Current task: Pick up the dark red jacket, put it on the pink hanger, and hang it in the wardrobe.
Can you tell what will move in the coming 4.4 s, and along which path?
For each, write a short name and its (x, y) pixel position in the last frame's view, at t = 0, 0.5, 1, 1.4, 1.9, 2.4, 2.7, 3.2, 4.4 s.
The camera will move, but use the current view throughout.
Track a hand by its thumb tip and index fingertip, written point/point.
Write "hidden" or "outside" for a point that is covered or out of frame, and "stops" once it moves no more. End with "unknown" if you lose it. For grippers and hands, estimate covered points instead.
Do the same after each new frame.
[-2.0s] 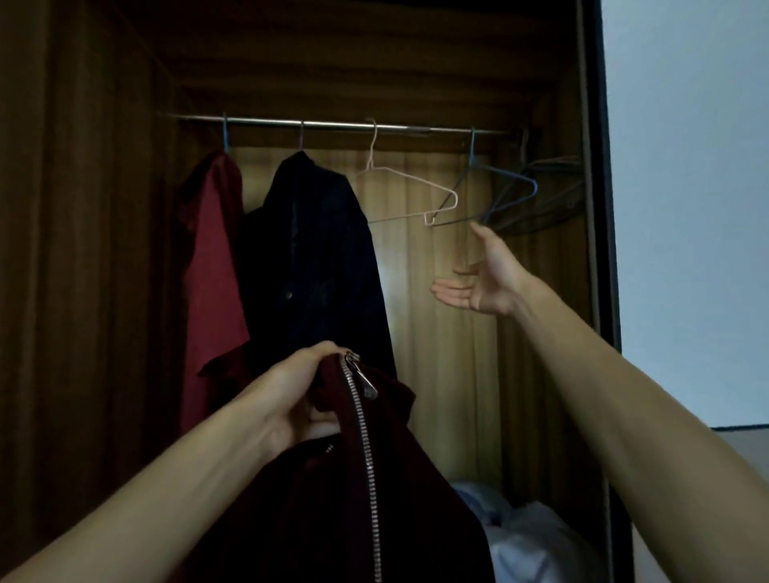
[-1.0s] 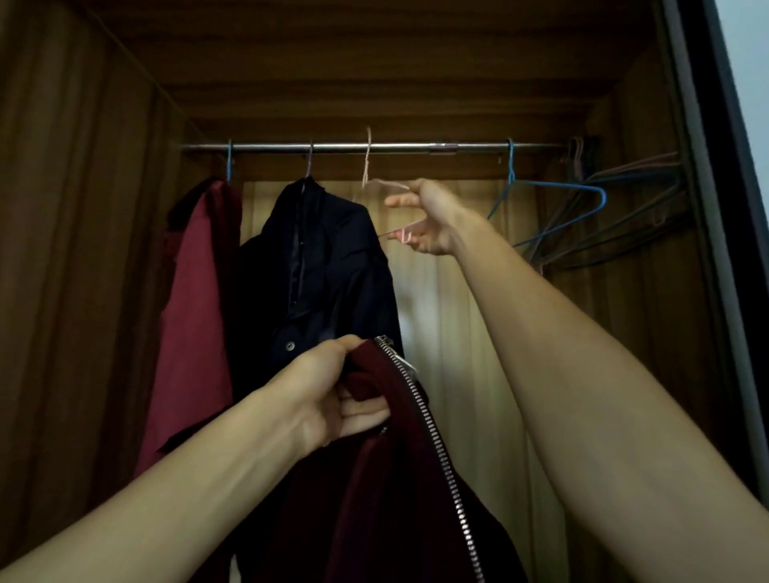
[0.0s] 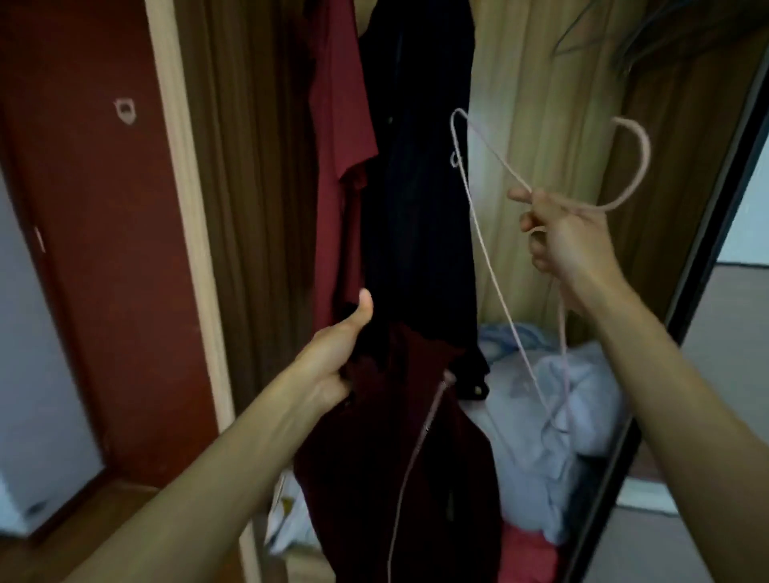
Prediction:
dark red jacket: (402, 463) outside outside outside outside outside outside outside outside
pink hanger: (529, 270) outside outside outside outside outside outside outside (543, 420)
right hand: (539, 189)/(510, 195) (511, 511)/(491, 527) outside outside/(377, 574) outside/(518, 540) outside outside outside/(457, 571) (555, 474)/(527, 456)

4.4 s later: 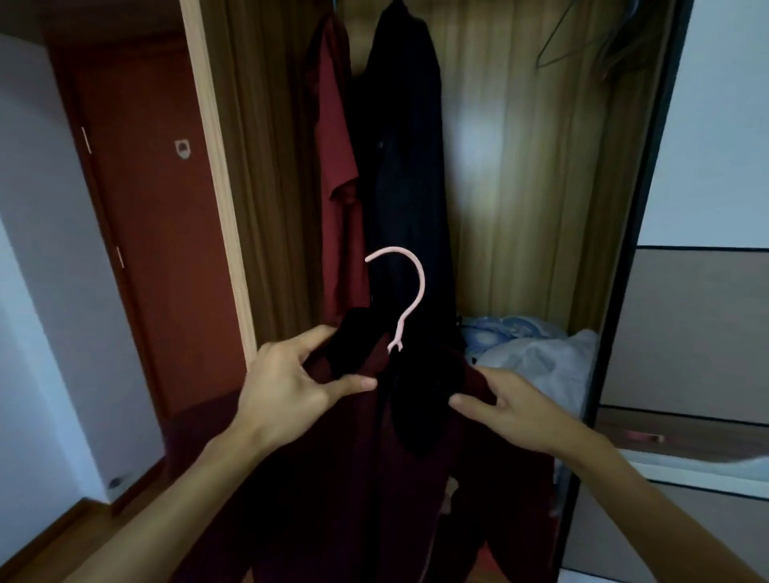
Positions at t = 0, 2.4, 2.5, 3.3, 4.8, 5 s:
dark red jacket: (379, 463) (485, 136) (484, 138) (493, 206) hidden hidden
pink hanger: (399, 337) hidden hidden (470, 7) hidden hidden
left hand: (377, 385)/(361, 337) (463, 47)/(461, 42) (465, 59)/(460, 55) (452, 246)/(450, 228) outside unknown

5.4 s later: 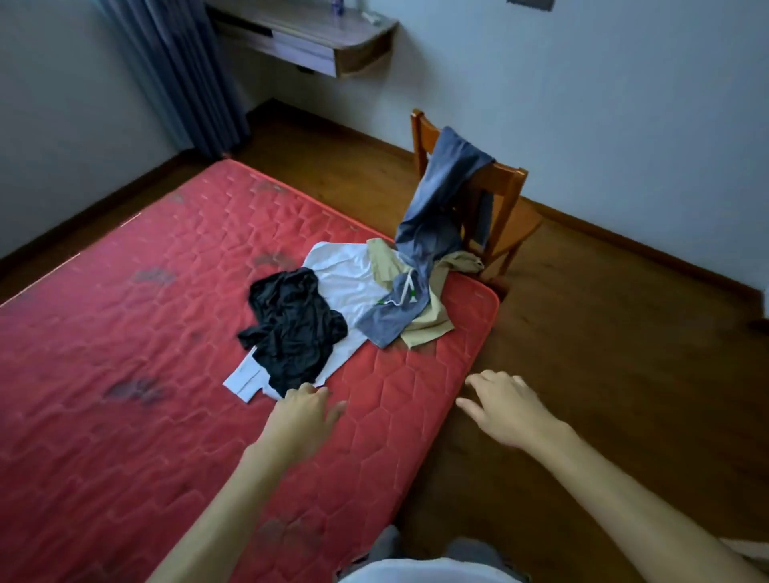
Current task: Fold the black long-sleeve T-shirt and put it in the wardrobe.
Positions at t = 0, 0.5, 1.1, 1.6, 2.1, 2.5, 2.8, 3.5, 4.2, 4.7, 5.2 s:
black long-sleeve T-shirt: (292, 327) (292, 327) (292, 327) (292, 327) (295, 325) (288, 305) (276, 285) (307, 243) (347, 251) (180, 368) (170, 423)
left hand: (342, 401)/(324, 406) (333, 376)/(317, 386) (364, 311)/(359, 326) (350, 341)/(348, 352) (320, 353)/(315, 351) (297, 336)/(301, 337) (286, 278)/(290, 279) (315, 207)/(277, 160) (231, 210)/(230, 226) (10, 353)/outside outside
right hand: (457, 397)/(467, 381) (394, 341)/(398, 336) (394, 300)/(399, 299) (371, 320)/(375, 320) (334, 332)/(334, 317) (350, 331)/(343, 327) (309, 323)/(302, 312) (268, 57)/(252, 65) (339, 148)/(360, 171) (139, 199)/(145, 209) (110, 389)/(100, 339)

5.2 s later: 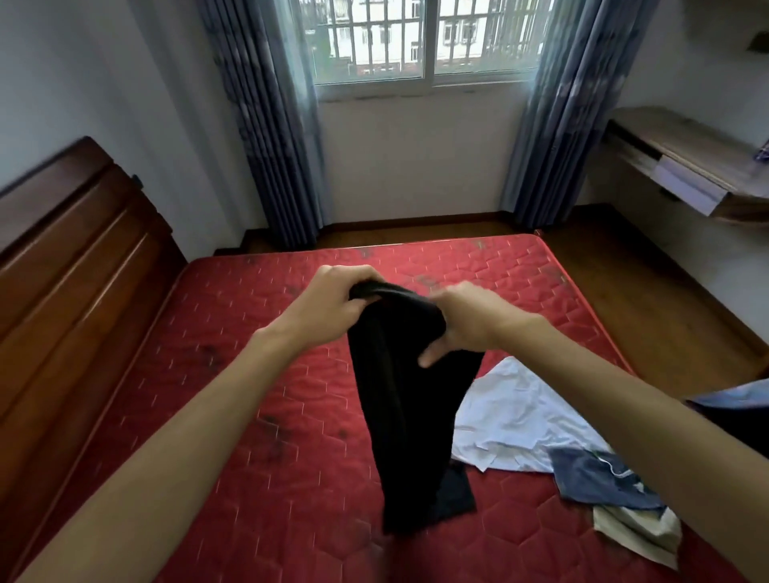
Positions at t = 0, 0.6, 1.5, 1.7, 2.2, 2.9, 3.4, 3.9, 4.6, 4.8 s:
black long-sleeve T-shirt: (411, 403) (362, 304) (333, 297) (346, 370) (360, 468) (361, 502) (344, 497) (315, 467) (280, 469) (274, 473)
left hand: (367, 297)/(386, 292) (204, 220)/(221, 217) (200, 338)/(213, 327) (235, 431)/(248, 418) outside outside (289, 466)/(277, 466) (260, 428)/(273, 431) (175, 465)/(152, 456) (151, 481)/(128, 485)
right hand: (425, 362)/(438, 328) (492, 238)/(484, 235) (450, 254)/(442, 250) (449, 364)/(438, 359) (475, 554)/(468, 547) (450, 572)/(447, 566) (333, 465)/(331, 460) (278, 445)/(275, 434) (234, 455)/(231, 456) (231, 459)/(229, 460)

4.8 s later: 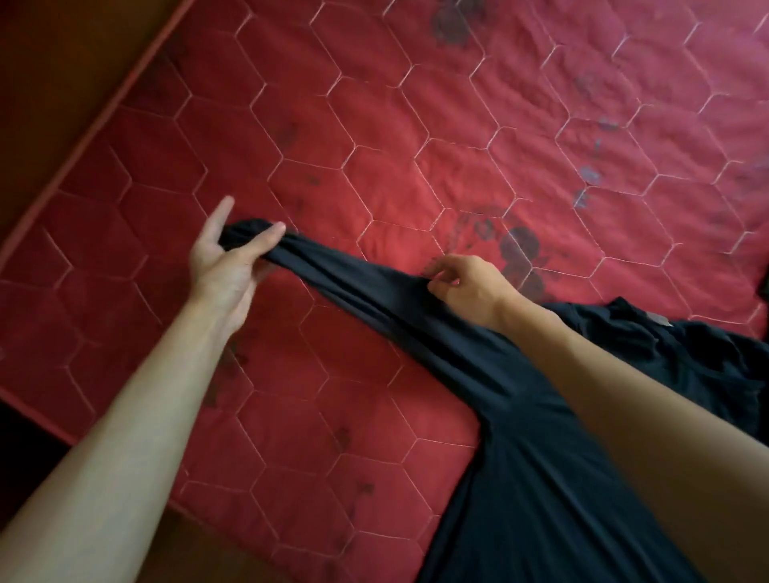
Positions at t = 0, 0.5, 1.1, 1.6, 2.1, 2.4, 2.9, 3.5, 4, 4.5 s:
black long-sleeve T-shirt: (583, 475) (580, 470) outside (670, 537) (654, 485) (672, 453) (635, 450) (756, 507) (764, 496) outside
left hand: (281, 230)/(234, 197) (208, 263)/(191, 256) (693, 451)/(702, 424) (575, 380)/(569, 353) (601, 306)/(615, 294) (573, 234)/(580, 220) (624, 287)/(636, 252) outside outside outside
right hand: (436, 283)/(426, 276) (454, 326)/(452, 298) (695, 403)/(685, 392) outside (758, 390)/(765, 339) outside outside outside outside outside

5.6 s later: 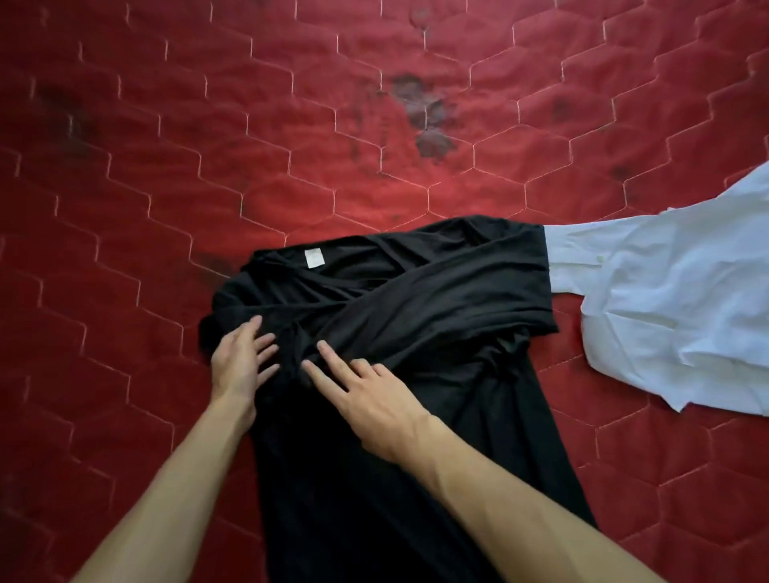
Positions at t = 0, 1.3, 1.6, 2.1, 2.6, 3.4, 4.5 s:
black long-sleeve T-shirt: (415, 403) (387, 401) (392, 387) (375, 376) (366, 366) (395, 423) (397, 458)
left hand: (263, 319)/(262, 321) (234, 338)/(195, 316) (300, 304)/(302, 280) (282, 258)/(272, 258) (269, 253)/(254, 254) (262, 371)/(233, 341) outside
right hand: (358, 410)/(309, 354) (485, 310)/(490, 290) (427, 252)/(392, 249) (409, 259)/(369, 246) (399, 231)/(434, 224) (479, 341)/(487, 299) outside

